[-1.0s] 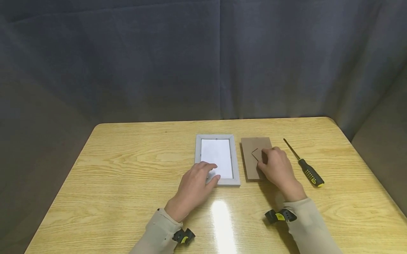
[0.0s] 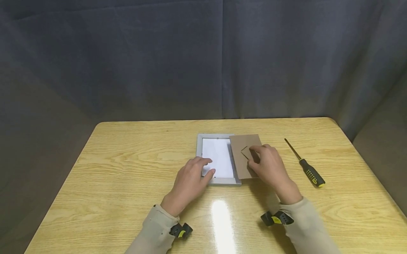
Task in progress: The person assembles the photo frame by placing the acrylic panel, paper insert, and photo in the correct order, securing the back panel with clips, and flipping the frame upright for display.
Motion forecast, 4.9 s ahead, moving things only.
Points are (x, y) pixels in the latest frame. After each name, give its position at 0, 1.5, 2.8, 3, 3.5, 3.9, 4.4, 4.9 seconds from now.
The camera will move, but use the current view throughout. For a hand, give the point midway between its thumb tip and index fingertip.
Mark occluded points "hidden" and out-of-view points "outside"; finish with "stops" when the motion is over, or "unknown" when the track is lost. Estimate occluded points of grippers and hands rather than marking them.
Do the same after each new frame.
brown back panel with stand: (248, 156) (224, 157) (219, 158) stops
left hand: (214, 164) (205, 158) (202, 168) (204, 169) stops
right hand: (249, 153) (225, 153) (221, 155) (220, 156) (221, 156) stops

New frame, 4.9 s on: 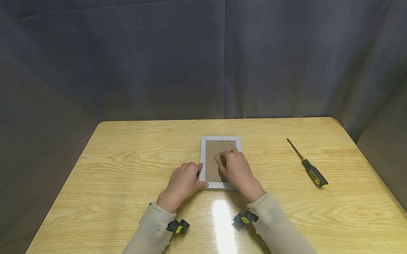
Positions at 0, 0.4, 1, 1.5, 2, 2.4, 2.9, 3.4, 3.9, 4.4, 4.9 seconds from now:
left hand: (206, 172) (206, 172) (205, 172) (203, 170) (202, 166) (202, 165) (206, 164) (210, 165) unknown
right hand: (221, 159) (221, 159) (219, 156) (220, 153) (222, 152) (226, 152) (234, 151) (248, 150) (265, 148) (284, 148) (289, 153)

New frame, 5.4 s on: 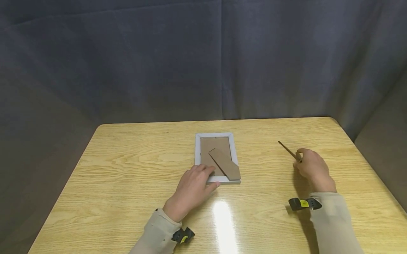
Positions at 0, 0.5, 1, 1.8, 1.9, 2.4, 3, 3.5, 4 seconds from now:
black and yellow screwdriver: (305, 164) (298, 161) (287, 151) (273, 150) (272, 150) (266, 146) (260, 147) (253, 150) (245, 154)
left hand: (218, 173) (218, 173) (217, 172) (216, 171) (216, 171) (216, 171) (210, 166) (207, 164) (205, 165)
right hand: (291, 156) (285, 151) (279, 141) (263, 139) (262, 139) (260, 141) (253, 142) (246, 145) (238, 149)

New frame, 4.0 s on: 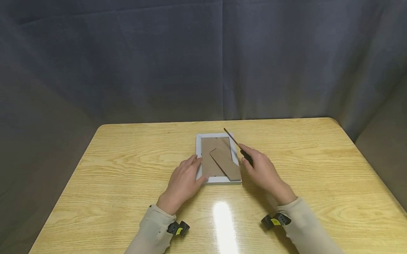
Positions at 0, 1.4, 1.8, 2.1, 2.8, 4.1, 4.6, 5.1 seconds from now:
black and yellow screwdriver: (245, 155) (242, 158) (241, 160) stops
left hand: (206, 165) (207, 171) stops
right hand: (239, 150) (237, 153) (236, 154) (235, 154) (234, 156) stops

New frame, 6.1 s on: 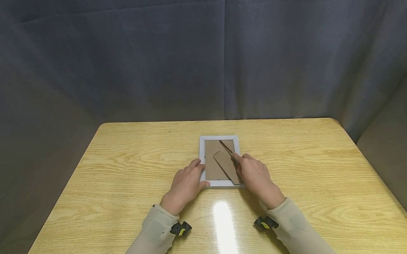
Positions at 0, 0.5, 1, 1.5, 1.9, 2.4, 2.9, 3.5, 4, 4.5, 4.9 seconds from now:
black and yellow screwdriver: (240, 162) (241, 162) (243, 161) (235, 164) (230, 169) (230, 171) stops
right hand: (235, 158) (235, 158) (235, 156) (228, 160) (225, 163) (224, 166) stops

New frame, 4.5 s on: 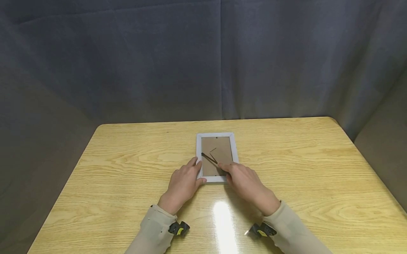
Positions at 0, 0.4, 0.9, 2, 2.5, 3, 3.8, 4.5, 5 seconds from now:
black and yellow screwdriver: (228, 172) (228, 172) (228, 172) (228, 172) (227, 172) (228, 173) (228, 172) (237, 164) (242, 163)
right hand: (223, 168) (223, 167) (224, 167) (224, 167) (224, 168) (224, 169) (223, 168) (231, 158) (236, 156)

